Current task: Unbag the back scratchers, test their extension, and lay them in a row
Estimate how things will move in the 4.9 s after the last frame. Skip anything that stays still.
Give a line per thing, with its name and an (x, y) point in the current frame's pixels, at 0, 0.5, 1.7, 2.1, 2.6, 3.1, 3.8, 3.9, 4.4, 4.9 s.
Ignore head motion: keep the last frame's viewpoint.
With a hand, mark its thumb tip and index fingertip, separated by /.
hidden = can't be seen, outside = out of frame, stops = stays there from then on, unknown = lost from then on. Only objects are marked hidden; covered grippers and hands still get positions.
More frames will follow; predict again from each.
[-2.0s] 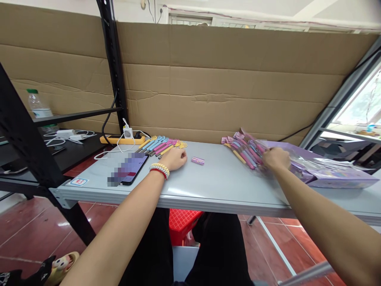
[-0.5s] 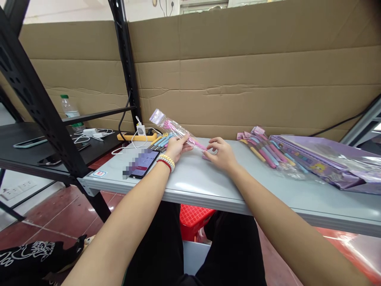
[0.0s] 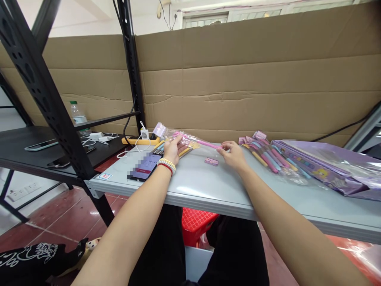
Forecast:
pink telescopic back scratcher: (201, 142) (202, 143) (243, 129) (238, 129) (239, 135) (251, 147) (242, 149) (241, 148) (238, 148) (224, 150)
clear plastic sleeve with pink label: (174, 136) (173, 137) hidden (197, 162) (190, 151) (189, 145) (186, 143) (186, 141) (212, 149) (212, 149)
right hand: (215, 148)/(219, 151) (216, 148)/(217, 152) (238, 139)/(237, 143) (223, 152)/(226, 146) (221, 149)/(225, 151) (227, 146)/(225, 147) (226, 146)/(222, 151) (226, 145)/(222, 151) (224, 146)/(222, 152) (218, 144)/(212, 152)

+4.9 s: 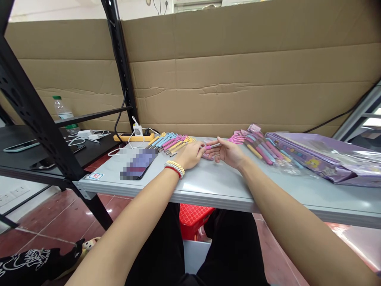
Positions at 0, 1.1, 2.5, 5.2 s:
pink telescopic back scratcher: (220, 144) (215, 140) (227, 139) (216, 133)
left hand: (206, 148)/(205, 148) (202, 146)/(198, 150) (194, 145)/(187, 149) (209, 137)/(194, 142)
right hand: (214, 138)/(208, 145) (223, 129)/(222, 137) (267, 129)/(257, 132) unknown

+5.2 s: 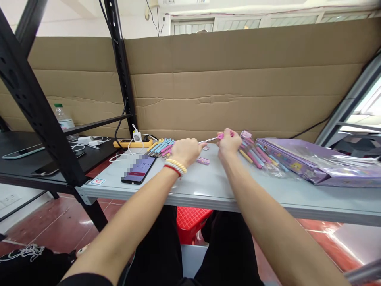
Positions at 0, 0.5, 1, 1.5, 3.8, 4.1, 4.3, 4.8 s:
pink telescopic back scratcher: (210, 140) (207, 141) (212, 140) (214, 141) stops
left hand: (204, 143)/(190, 148) (199, 148)/(199, 148) (203, 147)/(202, 152) (209, 149)/(203, 155) (215, 158)/(203, 161) (216, 159)/(203, 160) (217, 159)/(204, 160) (217, 159)/(201, 155)

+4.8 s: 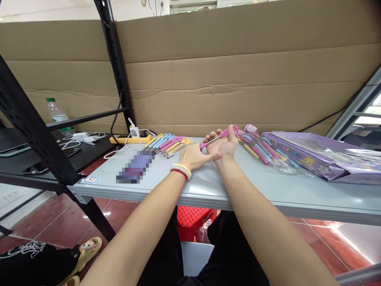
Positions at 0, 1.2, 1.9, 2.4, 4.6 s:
left hand: (220, 155)/(203, 152) (221, 156)/(207, 154) (220, 158)/(206, 154) (222, 158)/(208, 143) (218, 146)/(206, 158)
right hand: (233, 123)/(219, 133) (249, 129)/(228, 135) (201, 129)/(201, 140) (202, 130)/(200, 137) (206, 135)/(213, 140)

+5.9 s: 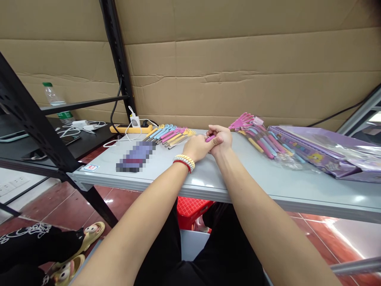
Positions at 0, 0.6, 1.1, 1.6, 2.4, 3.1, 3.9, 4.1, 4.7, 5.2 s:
pink telescopic back scratcher: (225, 131) (221, 127) (227, 131) (222, 130) (226, 136) (315, 131) (304, 144) (301, 138) (203, 134) (213, 137)
left hand: (223, 138)/(208, 149) (223, 145)/(213, 136) (224, 136)/(207, 150) (222, 141)/(206, 147) (216, 141)/(198, 151) (209, 140)/(192, 147) (200, 138)/(186, 142) (210, 143)/(196, 145) (196, 144)/(192, 143) (201, 145)/(199, 144)
right hand: (207, 123)/(215, 130) (201, 128)/(206, 133) (211, 125)/(218, 130) (213, 121)/(221, 130) (259, 115)/(252, 131) unknown

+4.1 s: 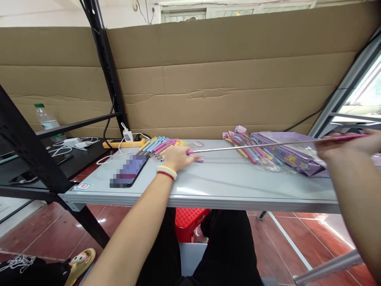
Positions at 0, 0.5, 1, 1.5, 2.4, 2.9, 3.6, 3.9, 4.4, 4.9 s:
pink telescopic back scratcher: (271, 145) (191, 145) (201, 147) (202, 144) (207, 148) (209, 147) (191, 142) (191, 142) (192, 143) (193, 144)
left hand: (198, 153)/(186, 155) (187, 155)/(183, 154) (191, 155)/(190, 154) (191, 150)/(192, 152) (207, 160)/(198, 161) (206, 160)/(190, 166) (184, 154)/(183, 155) stops

